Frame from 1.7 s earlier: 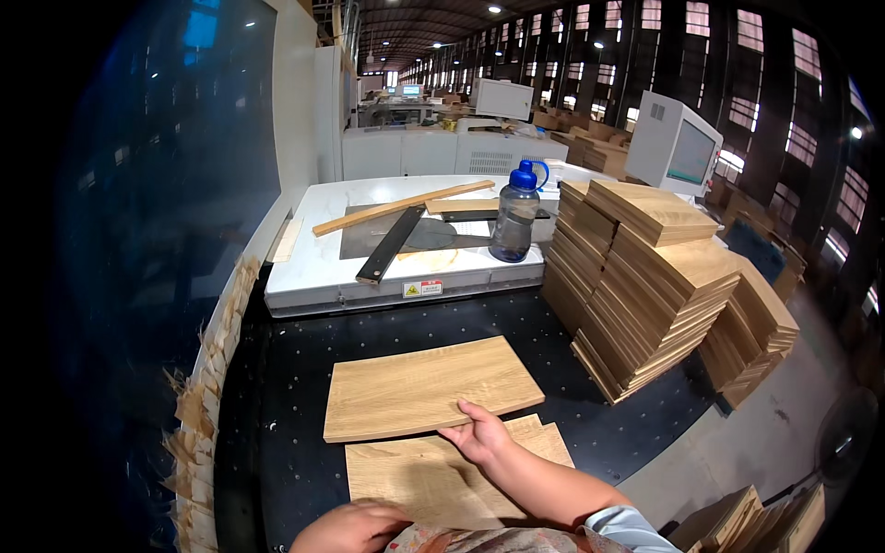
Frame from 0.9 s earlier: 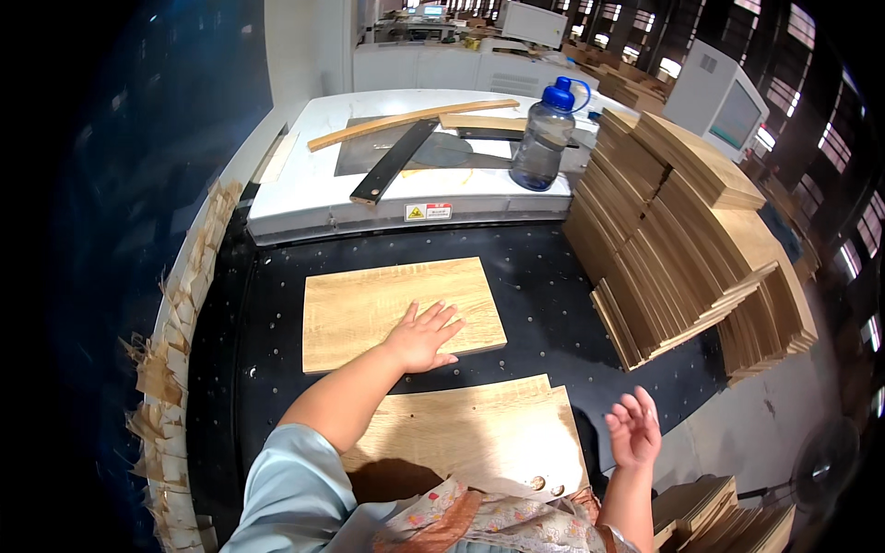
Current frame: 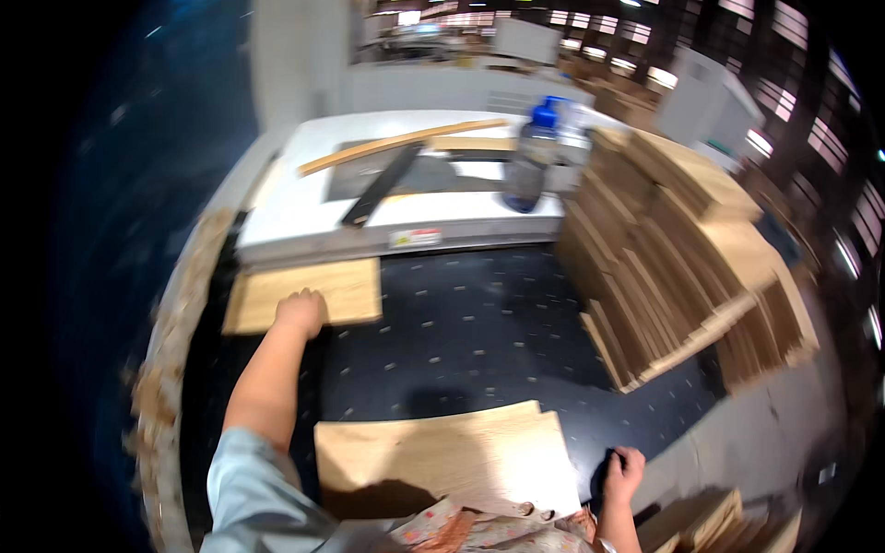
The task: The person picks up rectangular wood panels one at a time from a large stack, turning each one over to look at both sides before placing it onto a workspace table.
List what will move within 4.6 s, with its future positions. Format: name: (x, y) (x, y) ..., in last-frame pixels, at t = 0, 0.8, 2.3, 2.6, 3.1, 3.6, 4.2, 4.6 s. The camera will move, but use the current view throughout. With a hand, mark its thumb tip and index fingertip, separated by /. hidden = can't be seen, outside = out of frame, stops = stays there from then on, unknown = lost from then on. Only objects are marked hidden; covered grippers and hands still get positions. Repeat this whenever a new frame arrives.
light oak wood panel: (304, 294) (289, 292) (320, 280) (317, 280) hidden hidden hidden hidden
pair of drilled wood panels: (445, 463) (445, 463) (445, 463) (445, 463) (445, 463) (445, 463) (445, 463) (481, 412)
left hand: (316, 323)/(314, 299) (341, 308)/(346, 293) (350, 307)/(326, 286) (346, 306)/(325, 284) unknown
right hand: (615, 457)/(617, 454) (599, 450)/(601, 445) (593, 447)/(596, 440) (593, 448)/(596, 441) (589, 445)/(591, 439) (589, 446)/(592, 439) (568, 449)/(571, 437) (518, 466)/(529, 439)

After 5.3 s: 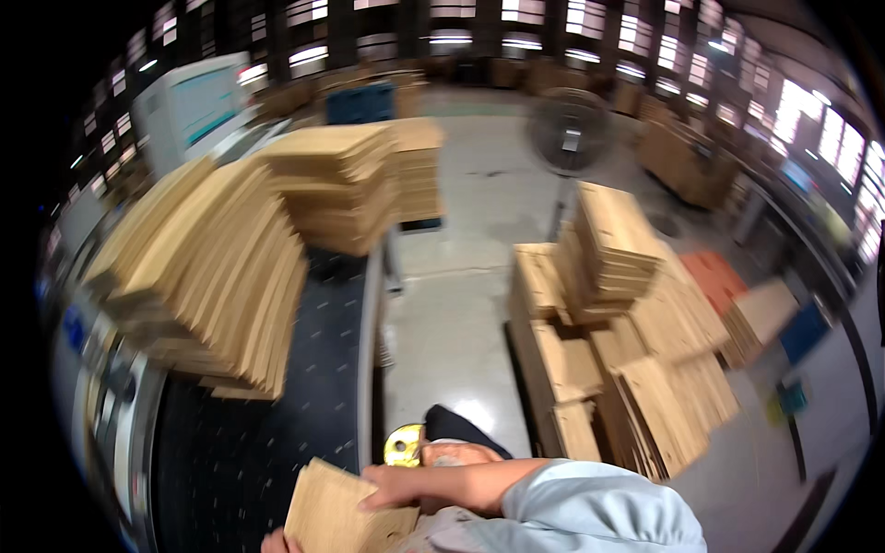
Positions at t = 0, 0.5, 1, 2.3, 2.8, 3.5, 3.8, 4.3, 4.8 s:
pair of drilled wood panels: (346, 517) outside (340, 532) (277, 544) (356, 482) (685, 406) (682, 413) (672, 410) (672, 410)
left hand: (292, 535)/(284, 530) outside outside outside (249, 542)/(251, 535) (394, 471)/(387, 443) (393, 470)/(383, 446) (405, 480)/(408, 456) (362, 544)/(345, 517)
right hand: (363, 505)/(367, 482) (372, 494)/(376, 486) (395, 455)/(389, 446) (328, 489)/(308, 451) (434, 469)/(417, 444) (723, 448)/(722, 440) (720, 450)/(714, 449) (594, 446)/(598, 436) (539, 454)/(541, 451)

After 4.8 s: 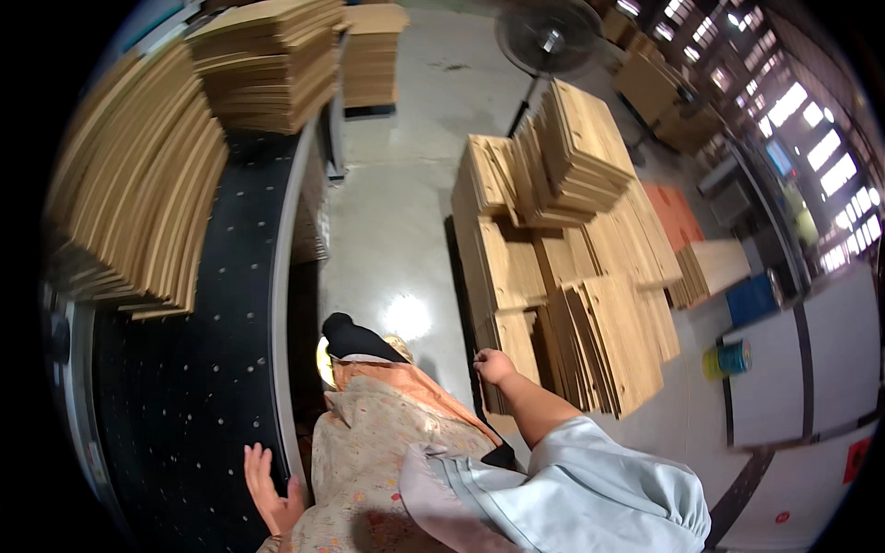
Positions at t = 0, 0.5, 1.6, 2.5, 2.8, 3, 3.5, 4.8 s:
light oak wood panel: hidden hidden hidden hidden (95, 108) (95, 106) hidden (205, 482)
left hand: (288, 481)/(265, 452) (286, 476)/(271, 455) (241, 446)/(249, 427) (244, 442)/(248, 422) (239, 446)/(242, 426) (243, 439)/(248, 421) (238, 441)/(243, 421) outside
right hand: (471, 364)/(473, 360) (270, 342)/(265, 338) unknown

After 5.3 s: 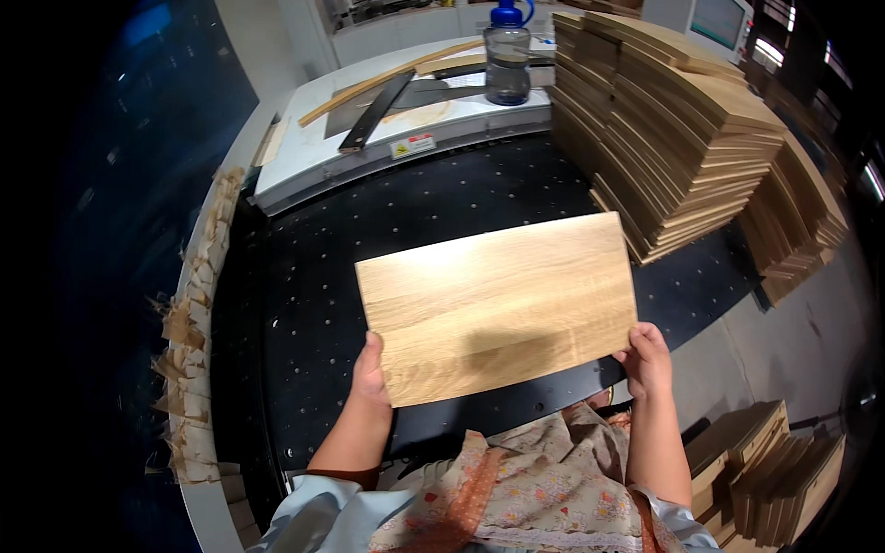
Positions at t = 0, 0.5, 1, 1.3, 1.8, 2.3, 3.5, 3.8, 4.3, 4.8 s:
light oak wood panel: (498, 304) (508, 313) (503, 356) (497, 306) (477, 276) (475, 276) (476, 285) (475, 296) (486, 301) (456, 310)
left hand: (370, 334)/(402, 316) (387, 318)/(393, 293) (360, 344)/(376, 351) (331, 327)/(354, 323) (345, 302)/(364, 304) (344, 311)/(370, 322) (375, 294)/(381, 278) (371, 299)/(380, 289) (371, 312)/(384, 298) (454, 297)/(479, 284)
right hand: (635, 329)/(634, 328) (648, 333)/(647, 336) (650, 354)/(646, 335) (631, 298)/(625, 268) (578, 264)/(575, 258) (587, 265)/(580, 269) (610, 257)/(600, 255) (600, 323)/(587, 329) (555, 316)/(532, 297) (504, 335)/(487, 323)

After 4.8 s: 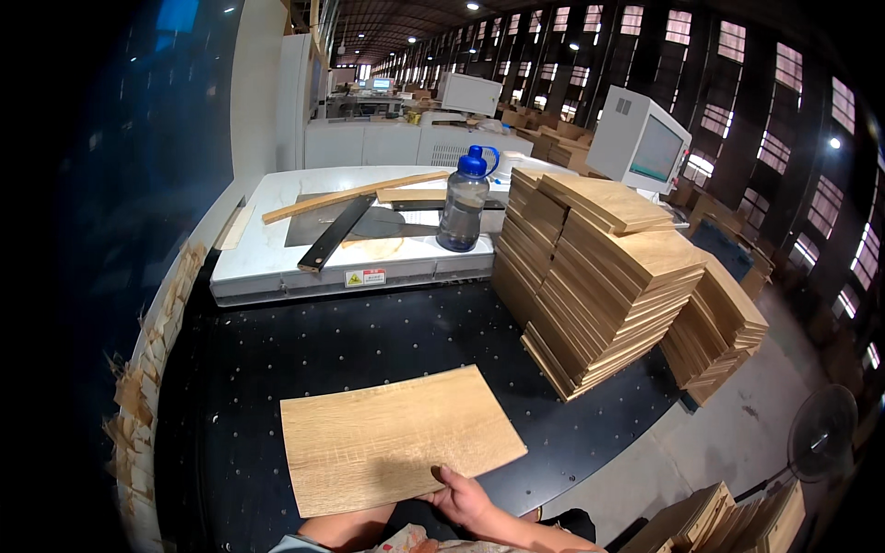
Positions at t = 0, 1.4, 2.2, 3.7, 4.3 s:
light oak wood panel: hidden (366, 315) (340, 351) (393, 475) (404, 477)
light oak wood panel: (398, 440) (411, 425) (458, 410) (330, 348) (333, 350)
left hand: (402, 430)/(423, 420) (419, 426)/(425, 414) (339, 438)/(321, 411) (381, 472)/(360, 435) (412, 375)/(419, 355)
right hand: (444, 465)/(426, 452) (468, 466)/(440, 457) (517, 460)/(496, 438) (495, 401)/(483, 393) (546, 475)/(553, 455)

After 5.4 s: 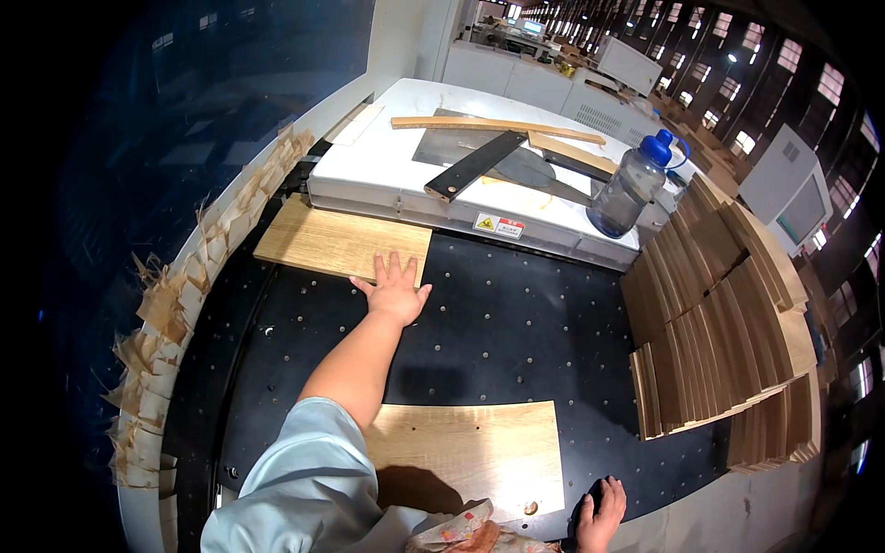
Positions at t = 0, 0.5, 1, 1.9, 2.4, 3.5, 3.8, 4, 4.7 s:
light oak wood panel: (454, 459) (454, 459) (454, 459) (468, 467) (481, 468) (538, 546) stops
light oak wood panel: (765, 254) (765, 254) (765, 254) (765, 254) (767, 252) (745, 286) (690, 335) (608, 357) (518, 407)
left hand: (429, 289)/(410, 259) (425, 287)/(404, 256) (422, 291)/(401, 257) (496, 441)/(495, 396) (554, 480)/(566, 448) (584, 423)/(584, 399) (611, 392)/(639, 357) (480, 420)/(528, 374) (365, 433)/(415, 388)
right hand: (590, 499)/(606, 481) (591, 500)/(606, 483) (581, 501)/(599, 485) (581, 493)/(593, 480) (790, 321)/(797, 296) (750, 387)/(765, 362) (631, 496)/(636, 472) (630, 506)/(640, 495) (659, 498)/(648, 471)

